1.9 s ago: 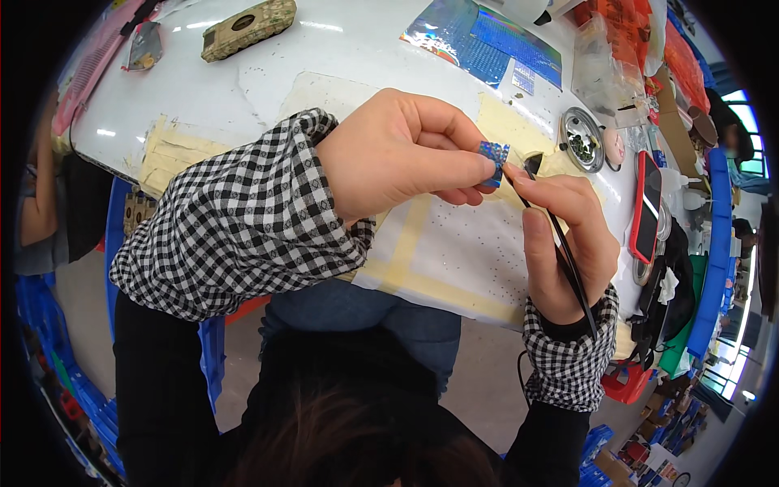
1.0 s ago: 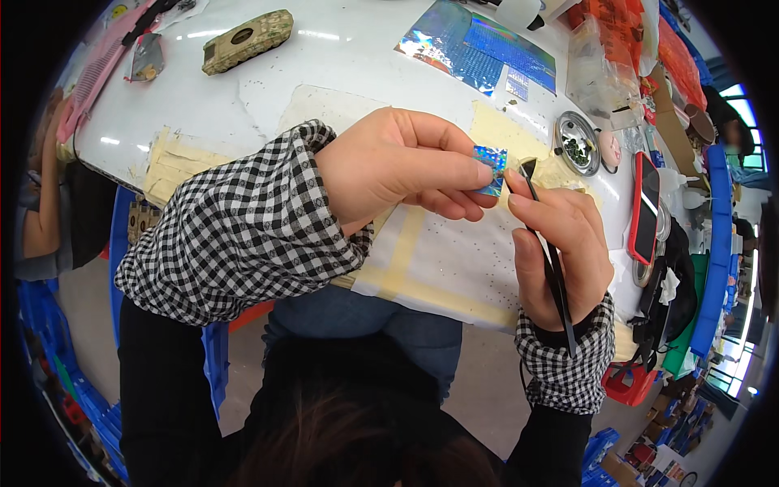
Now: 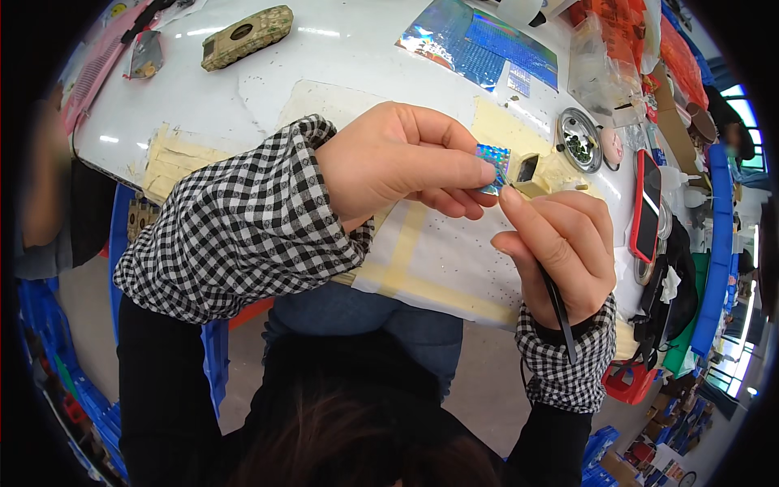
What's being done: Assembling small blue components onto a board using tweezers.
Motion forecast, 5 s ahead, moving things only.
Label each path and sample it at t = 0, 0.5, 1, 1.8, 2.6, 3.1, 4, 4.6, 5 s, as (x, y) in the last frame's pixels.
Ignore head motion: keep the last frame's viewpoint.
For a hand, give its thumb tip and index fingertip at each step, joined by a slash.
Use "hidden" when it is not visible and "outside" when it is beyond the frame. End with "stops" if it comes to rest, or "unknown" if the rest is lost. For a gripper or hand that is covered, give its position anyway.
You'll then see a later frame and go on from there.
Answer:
small blue holographic sticker sheet: (493, 167) (494, 168) (493, 167) (494, 168) (471, 123) (472, 121) (495, 164) (496, 159) (496, 158)
black tweezers: (548, 279) (549, 281) (548, 281) (548, 281) (507, 277) (494, 277) (553, 260) (544, 258) (546, 259)
left hand: (493, 166)/(485, 177) (495, 168)/(485, 176) (492, 167)/(484, 175) (490, 171)/(486, 177) (475, 125)/(472, 131) (474, 121)/(474, 131) (491, 168)/(489, 169) (490, 156)/(492, 162) (490, 153)/(492, 162)

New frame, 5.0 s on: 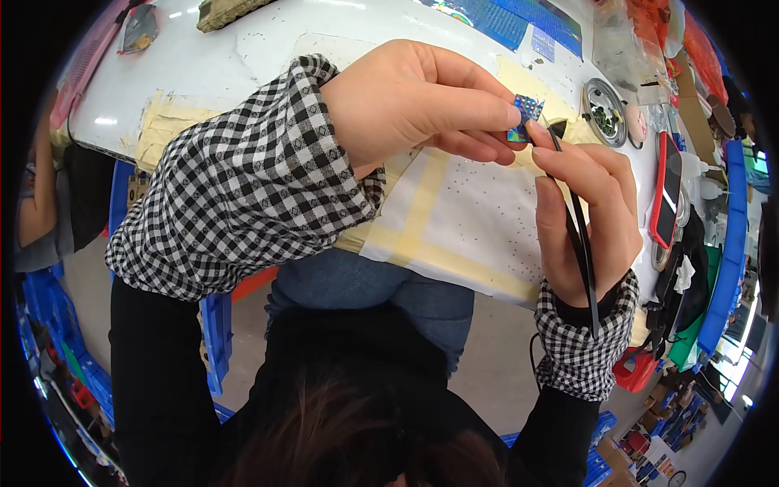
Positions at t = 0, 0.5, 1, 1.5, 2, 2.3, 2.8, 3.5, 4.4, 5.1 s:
black tweezers: (576, 233) (575, 236) (580, 240) (596, 242) (592, 239) (586, 234) (583, 233) (586, 235) stops
right hand: (535, 176)/(545, 149) (539, 173)/(551, 153) (544, 175)/(555, 154) (555, 188)/(573, 163) (546, 190)/(573, 150) (548, 195)/(569, 146) (545, 181)/(562, 145) (547, 182)/(562, 146) (545, 193)/(568, 154) (548, 186)/(566, 151)

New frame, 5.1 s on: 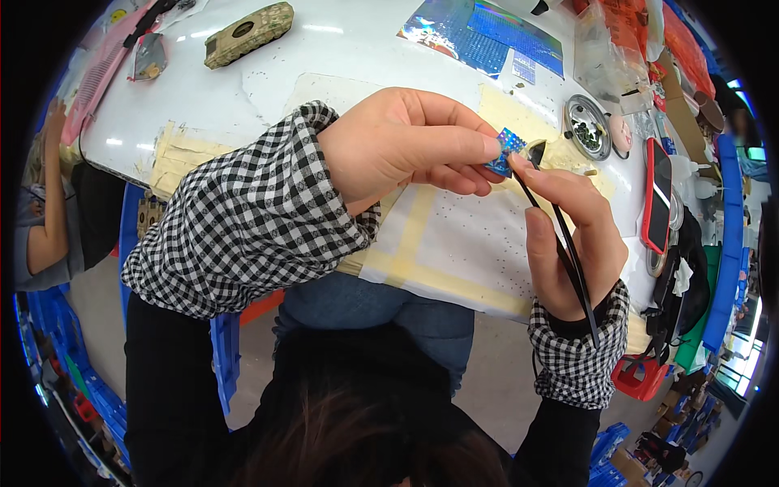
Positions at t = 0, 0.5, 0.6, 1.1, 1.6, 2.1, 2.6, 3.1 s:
right hand: (525, 206)/(537, 173) (538, 215)/(540, 176) (532, 214)/(540, 174) (531, 217)/(540, 176) (529, 213)/(540, 173) (540, 220)/(542, 176) (528, 212)/(542, 171) (533, 209)/(549, 169)

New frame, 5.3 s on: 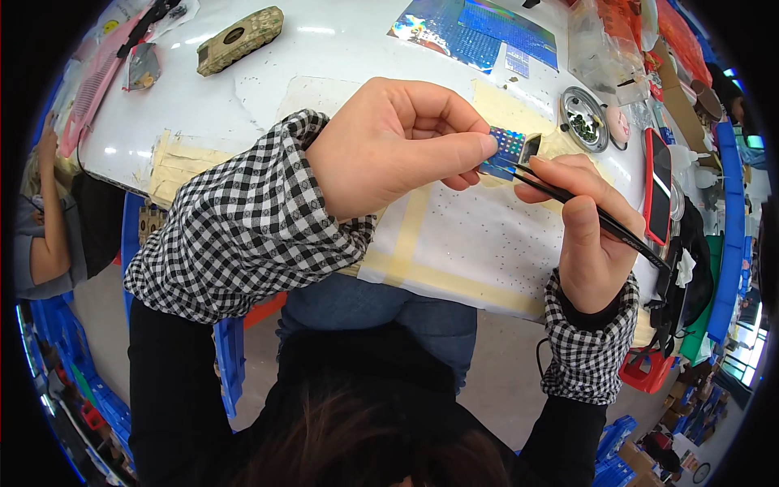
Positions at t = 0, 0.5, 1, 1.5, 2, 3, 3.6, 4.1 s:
small blue holographic sticker sheet: (503, 153) (502, 154) (502, 153) (501, 156) (501, 158) hidden (495, 174) (495, 174)
right hand: (560, 197)/(536, 162) (556, 195)/(537, 160) (558, 192)/(537, 159) (575, 195)/(533, 160) (556, 195)/(533, 165) (541, 212)/(541, 174) (544, 200)/(541, 182) (542, 200)/(541, 182)

